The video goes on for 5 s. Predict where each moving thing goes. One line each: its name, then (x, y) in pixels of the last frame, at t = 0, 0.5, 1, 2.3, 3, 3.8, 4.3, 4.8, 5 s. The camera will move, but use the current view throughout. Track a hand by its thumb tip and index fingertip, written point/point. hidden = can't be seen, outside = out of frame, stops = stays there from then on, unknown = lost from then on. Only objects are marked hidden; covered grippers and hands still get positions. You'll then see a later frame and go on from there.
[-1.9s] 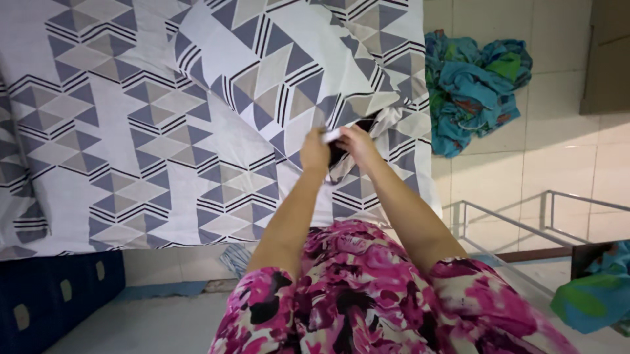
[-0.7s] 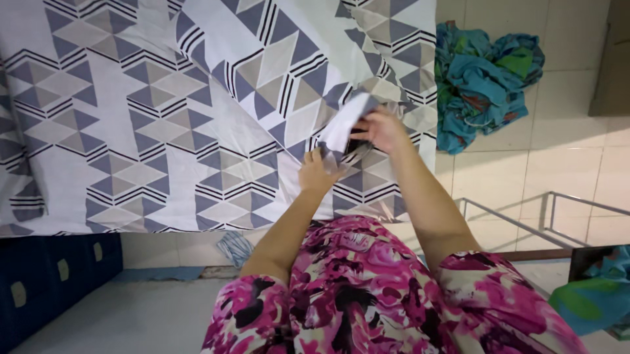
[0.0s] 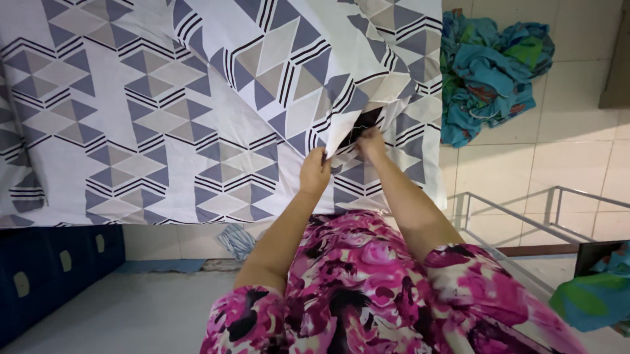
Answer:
pillow in gray and white geometric pillowcase: (290, 54) (289, 53) (290, 54) (277, 66) (266, 67) (272, 66) (272, 62) (268, 71) (272, 71)
left hand: (329, 159)/(326, 152) (321, 137)/(315, 135) (358, 150)/(355, 145) (255, 163)/(239, 162) (249, 157)/(256, 155) (283, 157)/(276, 152) (268, 145)/(264, 143) (288, 151)/(272, 141) (281, 153)/(291, 147)
right hand: (356, 138)/(362, 131) (371, 149)/(372, 138) (329, 130)/(326, 123) (348, 129)/(359, 127) (325, 136)/(318, 125) (340, 120)/(339, 117) (343, 107)/(348, 108) (331, 139)/(335, 126) (333, 133)/(333, 123)

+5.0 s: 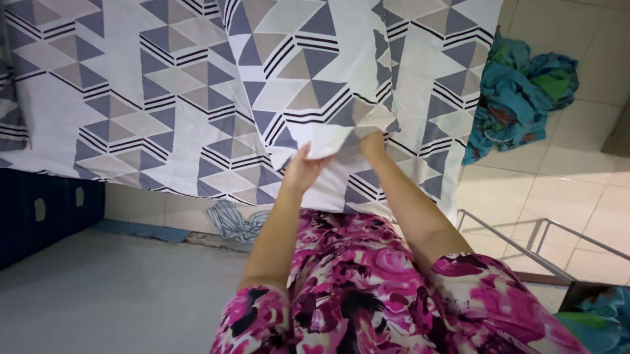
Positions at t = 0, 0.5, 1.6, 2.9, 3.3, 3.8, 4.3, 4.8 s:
pillow in gray and white geometric pillowcase: (308, 53) (312, 52) (306, 34) (390, 65) (355, 105) stops
left hand: (303, 142)/(313, 137) (267, 160)/(278, 158) (282, 133)/(270, 131) (183, 95)/(201, 85) (251, 130)/(238, 126) (319, 114)/(300, 92) (309, 93)/(284, 64) (274, 97)/(241, 88)
right hand: (358, 131)/(359, 121) (399, 121)/(394, 117) (347, 123)/(360, 93) outside (471, 67)/(468, 69) (296, 108)/(290, 94) (403, 75)/(416, 51) (421, 82)/(433, 68)

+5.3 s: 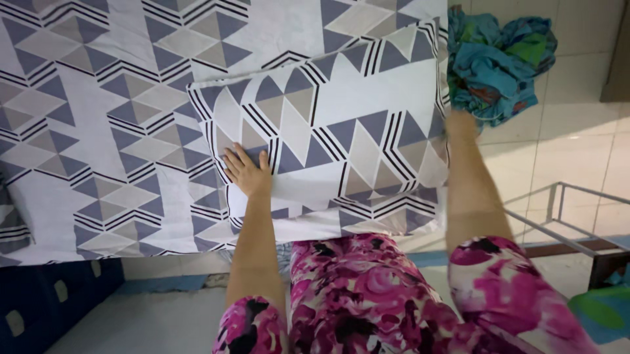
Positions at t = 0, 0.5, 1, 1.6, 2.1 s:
pillow in gray and white geometric pillowcase: (327, 126) (324, 129) (311, 115) (296, 150) (295, 168)
left hand: (263, 152)/(234, 144) (231, 147)/(204, 165) (191, 192)/(194, 185) (149, 216)/(144, 216) (149, 242)/(160, 243)
right hand: (449, 108)/(455, 106) (421, 90)/(429, 89) (456, 94)/(453, 74) (435, 50)/(470, 13) (340, 124)/(337, 94)

